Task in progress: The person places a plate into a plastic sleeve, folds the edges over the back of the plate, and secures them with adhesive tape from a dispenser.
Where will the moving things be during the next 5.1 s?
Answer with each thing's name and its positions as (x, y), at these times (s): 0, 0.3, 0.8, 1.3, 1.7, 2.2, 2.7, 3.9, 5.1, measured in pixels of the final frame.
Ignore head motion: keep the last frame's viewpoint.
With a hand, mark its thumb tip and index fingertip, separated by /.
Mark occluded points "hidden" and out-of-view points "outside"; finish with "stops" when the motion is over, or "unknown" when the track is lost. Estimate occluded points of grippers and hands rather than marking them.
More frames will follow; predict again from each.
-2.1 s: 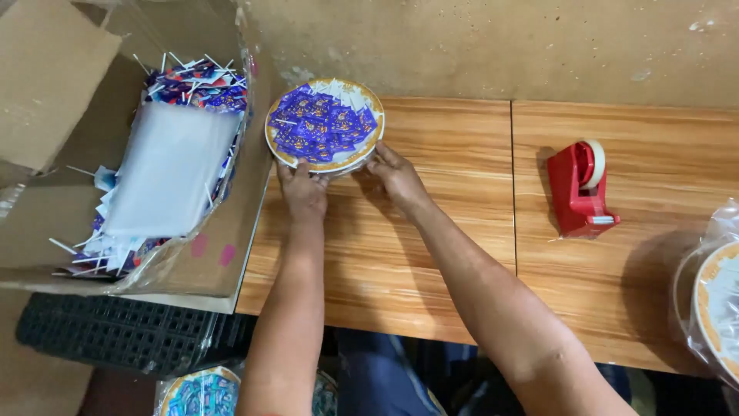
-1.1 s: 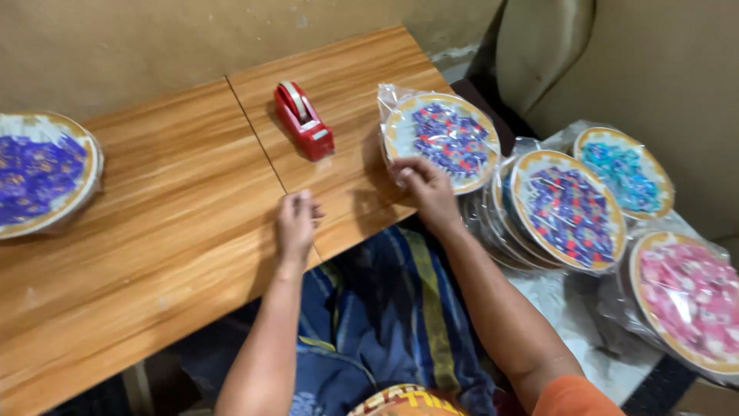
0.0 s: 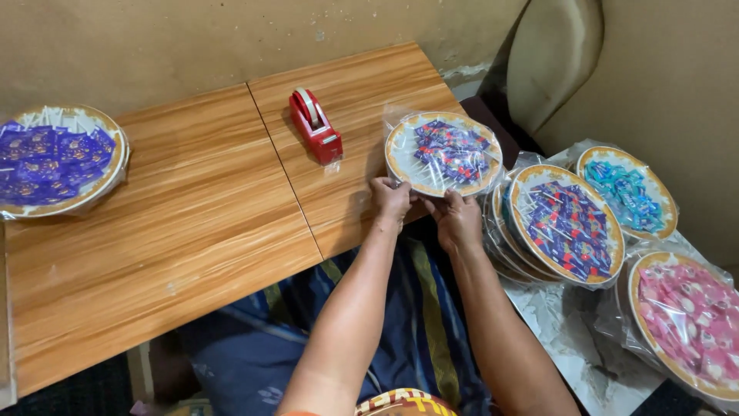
plastic-sleeved plate of purple and red lollipops: (443, 154) (410, 158) (225, 190) (181, 207) (149, 170) (228, 190) (224, 193) (218, 187) (217, 209)
left hand: (406, 186)/(394, 181) (393, 177)/(381, 173) (224, 219)/(214, 210) (195, 227)/(172, 216) (186, 210)/(153, 192) (269, 244)/(246, 201) (238, 246)/(245, 212) (229, 233)/(178, 217) (266, 299)/(229, 268)
right hand: (449, 188)/(454, 186) (425, 196)/(429, 193) (289, 236)/(305, 240) (214, 257)/(194, 230) (212, 209)/(202, 195) (285, 188)/(275, 185) (286, 219)/(285, 235) (288, 219)/(298, 192) (323, 238)/(313, 213)

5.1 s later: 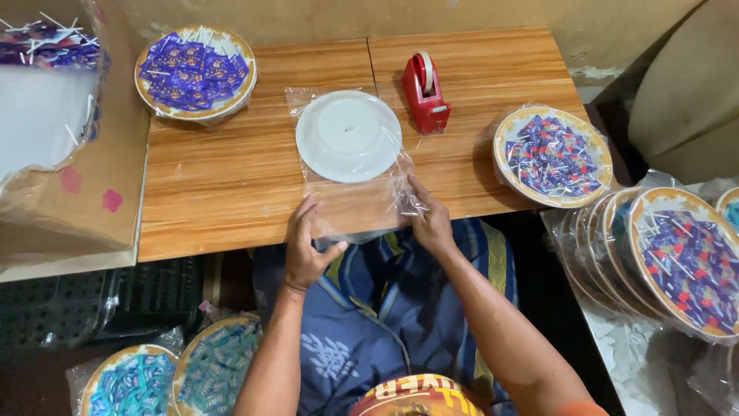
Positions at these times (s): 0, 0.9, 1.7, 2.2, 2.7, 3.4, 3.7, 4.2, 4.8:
plastic-sleeved plate of purple and red lollipops: (349, 136) (346, 137) (350, 139) (351, 139) (353, 118) (356, 124) (357, 122) (356, 124) (360, 129)
left hand: (345, 242)/(322, 203) (323, 229)/(324, 208) (312, 230)/(321, 213) (305, 190)/(292, 180) (326, 182)/(316, 158) (320, 198)/(327, 188) (312, 203)/(330, 187) (319, 210)/(328, 191) (321, 198)/(319, 208)
right hand: (410, 200)/(408, 174) (417, 202)/(411, 176) (426, 236)/(423, 232) (404, 174)/(411, 169) (389, 173)/(401, 146) (425, 171)/(427, 149) (435, 190)/(416, 172) (416, 179)/(409, 172) (422, 172)/(426, 184)

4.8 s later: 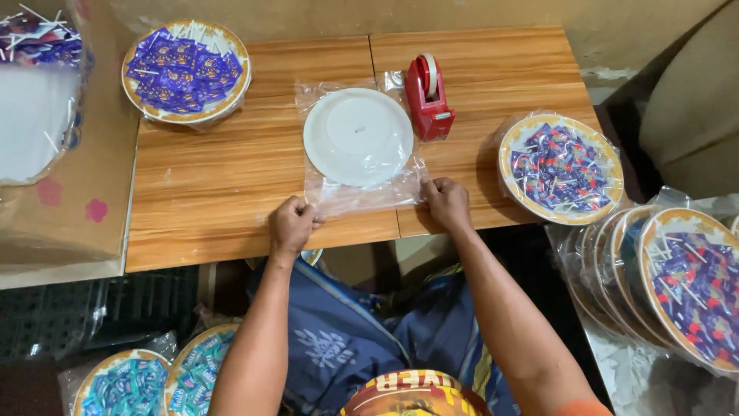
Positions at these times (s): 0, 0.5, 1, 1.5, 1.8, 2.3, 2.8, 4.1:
plastic-sleeved plate of purple and red lollipops: (358, 136) (358, 136) (358, 137) (359, 144) (362, 146) (362, 146) (362, 148) (359, 152)
left hand: (316, 208)/(314, 218) (316, 216)/(320, 204) (321, 214)/(318, 203) (318, 201)/(313, 212) (317, 202)/(310, 207) (364, 210)/(363, 194) (358, 206)/(361, 200) (372, 192)/(366, 193)
right hand: (421, 182)/(426, 194) (428, 187)/(415, 176) (416, 202)/(410, 186) (420, 182)/(421, 194) (418, 178)/(420, 181) (418, 180)/(423, 180) (382, 213)/(386, 187) (379, 195)/(387, 192)

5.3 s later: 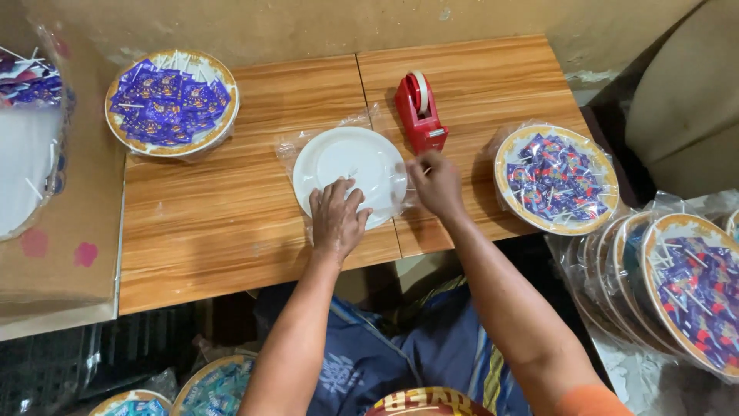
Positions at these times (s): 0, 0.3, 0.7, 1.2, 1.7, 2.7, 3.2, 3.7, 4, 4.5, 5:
strip of clear adhesive tape: hidden hidden hidden (436, 135) (441, 145) (372, 211) (369, 207) stops
right hand: (409, 164)/(412, 166) (444, 122)/(443, 122) (430, 119)/(431, 128) (435, 134)/(437, 139) (442, 148)/(445, 155) (389, 213)/(379, 210) (379, 217)/(367, 206) (382, 223)/(366, 207) (386, 223)/(367, 205) (387, 217)/(371, 199) (396, 217)/(388, 192)

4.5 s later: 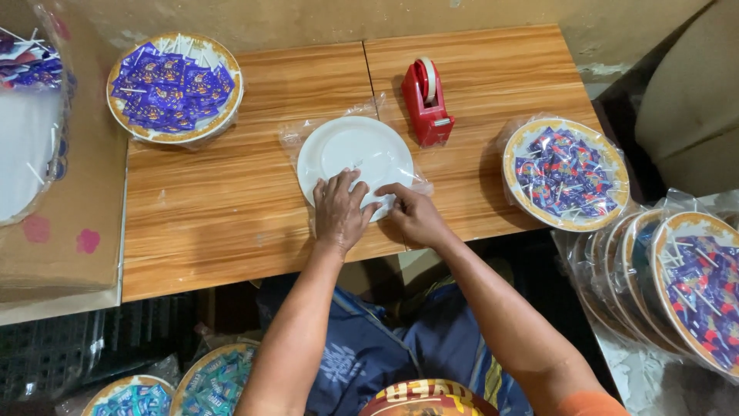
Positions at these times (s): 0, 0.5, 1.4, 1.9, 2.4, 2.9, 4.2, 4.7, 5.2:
left hand: (379, 204)/(365, 193) (377, 197)/(365, 194) (342, 185)/(345, 185) (324, 209)/(348, 196) (335, 231)/(349, 218) (356, 211)/(346, 215) (360, 202)/(348, 207) (361, 213)/(355, 204) (355, 212)/(358, 198)
right hand: (392, 209)/(377, 191) (402, 209)/(394, 184) (382, 219)/(370, 180) (394, 193)/(378, 161) (369, 224)/(368, 220) (371, 216)/(374, 207) (363, 209)/(366, 190) (365, 199)/(368, 199) (363, 195)/(369, 194)

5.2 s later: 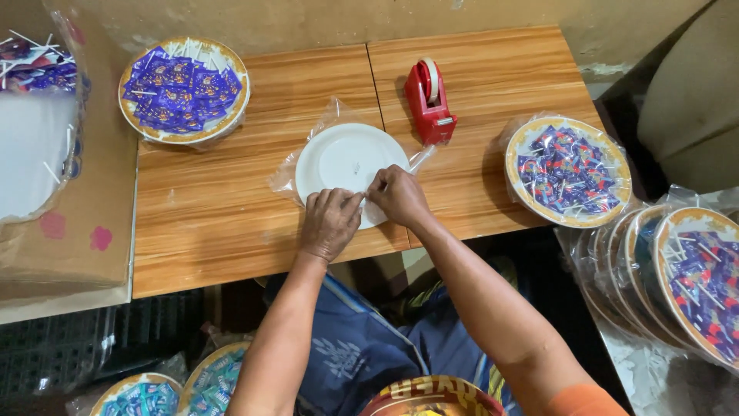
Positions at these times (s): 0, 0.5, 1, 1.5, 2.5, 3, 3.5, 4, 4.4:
strip of clear adhesive tape: hidden hidden hidden (443, 124) (451, 136) (362, 199) (359, 199) (362, 194) (362, 192)
left hand: (360, 211)/(362, 197) (352, 212)/(358, 199) (352, 213)/(357, 198) (352, 212)/(356, 198) (354, 212)/(357, 197) (358, 212)/(355, 197) (362, 204)/(355, 199) (364, 202)/(355, 199) (362, 196)/(352, 202)
right hand: (368, 194)/(374, 193) (472, 121)/(472, 125) (443, 110)/(444, 116) (446, 119)/(449, 122) (448, 139)/(454, 144) (379, 195)/(365, 195) (372, 197)/(362, 194) (385, 204)/(377, 184) (390, 205)/(375, 185)

